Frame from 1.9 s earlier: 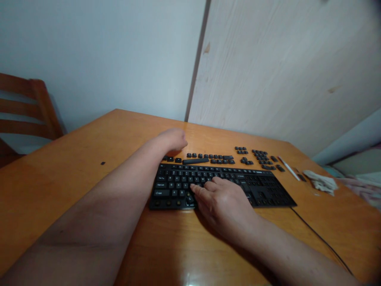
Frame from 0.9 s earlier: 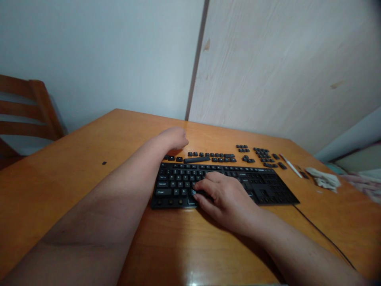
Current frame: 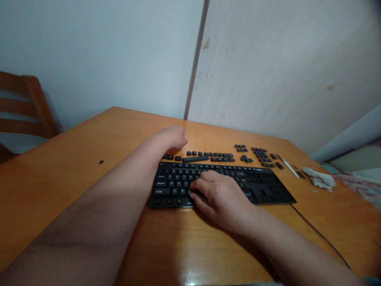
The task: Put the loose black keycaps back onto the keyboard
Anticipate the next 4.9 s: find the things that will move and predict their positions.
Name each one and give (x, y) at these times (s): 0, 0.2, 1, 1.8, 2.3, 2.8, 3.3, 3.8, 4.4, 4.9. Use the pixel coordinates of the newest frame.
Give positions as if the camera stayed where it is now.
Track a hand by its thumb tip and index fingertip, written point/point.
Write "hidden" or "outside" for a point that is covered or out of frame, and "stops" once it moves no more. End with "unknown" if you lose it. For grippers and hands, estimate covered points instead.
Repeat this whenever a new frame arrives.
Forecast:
left hand: (183, 144)/(183, 145) (183, 144)/(182, 145) (183, 144)/(183, 145) (183, 144)/(183, 144) (183, 144)/(183, 145) (183, 144)/(182, 145) (183, 144)/(182, 145) (183, 145)/(183, 145) (182, 145)/(180, 147) (180, 148)/(176, 150)
right hand: (195, 195)/(193, 194) (195, 196)/(195, 199) (196, 195)/(197, 202) (196, 196)/(200, 206) (197, 196)/(197, 203) (205, 194)/(199, 196) (204, 194)/(194, 191) (201, 201)/(192, 199) (227, 168)/(215, 164) (234, 160)/(222, 156)

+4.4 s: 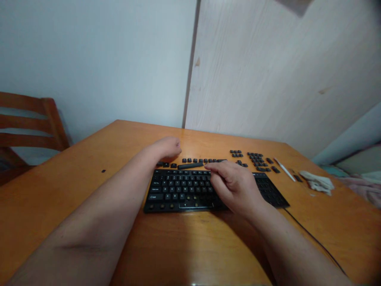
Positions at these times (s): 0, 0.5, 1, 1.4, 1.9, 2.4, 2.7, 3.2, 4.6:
left hand: (178, 153)/(176, 155) (176, 156)/(172, 158) (172, 152)/(171, 154) (171, 150)/(168, 153) (170, 152)/(168, 155) (171, 151)/(169, 156) (167, 149)/(166, 153) (159, 147)/(159, 151) (161, 148)/(160, 152)
right hand: (214, 175)/(204, 171) (221, 167)/(211, 163) (204, 189)/(192, 187) (198, 200)/(186, 199) (197, 203)/(183, 202) (195, 204)/(182, 202) (196, 202)/(183, 200) (195, 204)/(182, 202) (194, 204)/(183, 204)

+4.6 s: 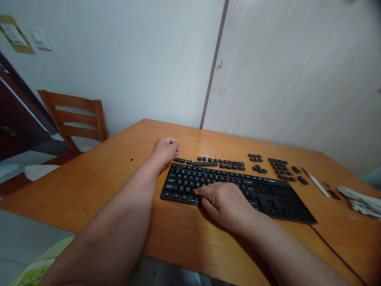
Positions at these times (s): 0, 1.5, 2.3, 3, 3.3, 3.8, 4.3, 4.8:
left hand: (179, 144)/(179, 148) (181, 144)/(180, 149) (183, 144)/(181, 148) (187, 148)/(184, 153) stops
right hand: (206, 198)/(195, 197) (205, 197)/(194, 194) (209, 190)/(198, 183) (216, 161)/(212, 162) (207, 158)/(205, 157) (201, 160)/(199, 158) stops

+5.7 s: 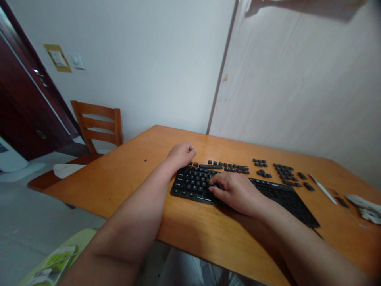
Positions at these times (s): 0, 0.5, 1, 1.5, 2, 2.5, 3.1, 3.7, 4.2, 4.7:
small black keycap: (212, 185) (210, 188) (209, 188) (208, 188) (208, 189) stops
left hand: (195, 152)/(193, 155) (197, 153)/(194, 156) (197, 154)/(194, 157) (198, 156)/(195, 158) (199, 156)/(196, 158) (199, 157)/(197, 158) (200, 157)/(197, 159) stops
right hand: (213, 189)/(211, 189) (211, 192)/(209, 190) (210, 192)/(208, 192) (210, 191)/(208, 191) (209, 192)/(208, 192) (210, 193)/(209, 193) (210, 193)/(210, 195) stops

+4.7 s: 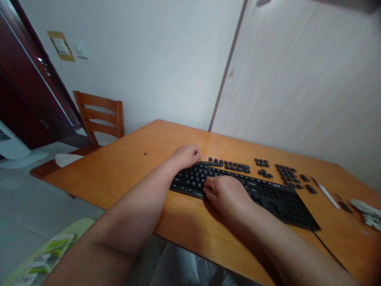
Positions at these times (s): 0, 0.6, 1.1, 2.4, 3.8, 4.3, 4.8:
right hand: (208, 188)/(209, 194) (207, 188)/(210, 196) (211, 190)/(206, 192) (208, 189)/(209, 192) (213, 194)/(209, 197) (213, 194)/(208, 196) (216, 191)/(210, 194)

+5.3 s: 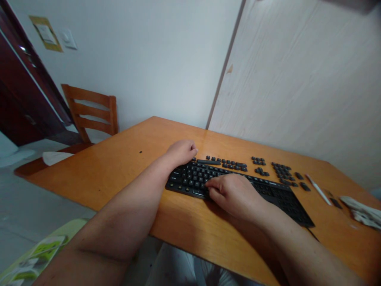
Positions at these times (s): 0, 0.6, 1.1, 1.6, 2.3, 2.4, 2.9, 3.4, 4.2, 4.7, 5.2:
small black keycap: (208, 157) (208, 157) (208, 157) (208, 157) (208, 157) (208, 157) (208, 157) (210, 155) (212, 185) (210, 186) (209, 186)
right hand: (213, 190)/(210, 196) (211, 192)/(209, 197) (208, 192)/(209, 197) (210, 190)/(208, 195) (216, 157)/(215, 157) (213, 157)/(213, 157) (209, 159)/(208, 157) (211, 157)/(210, 156) (214, 188)/(214, 190) (212, 189)/(215, 193) (212, 189)/(215, 194)

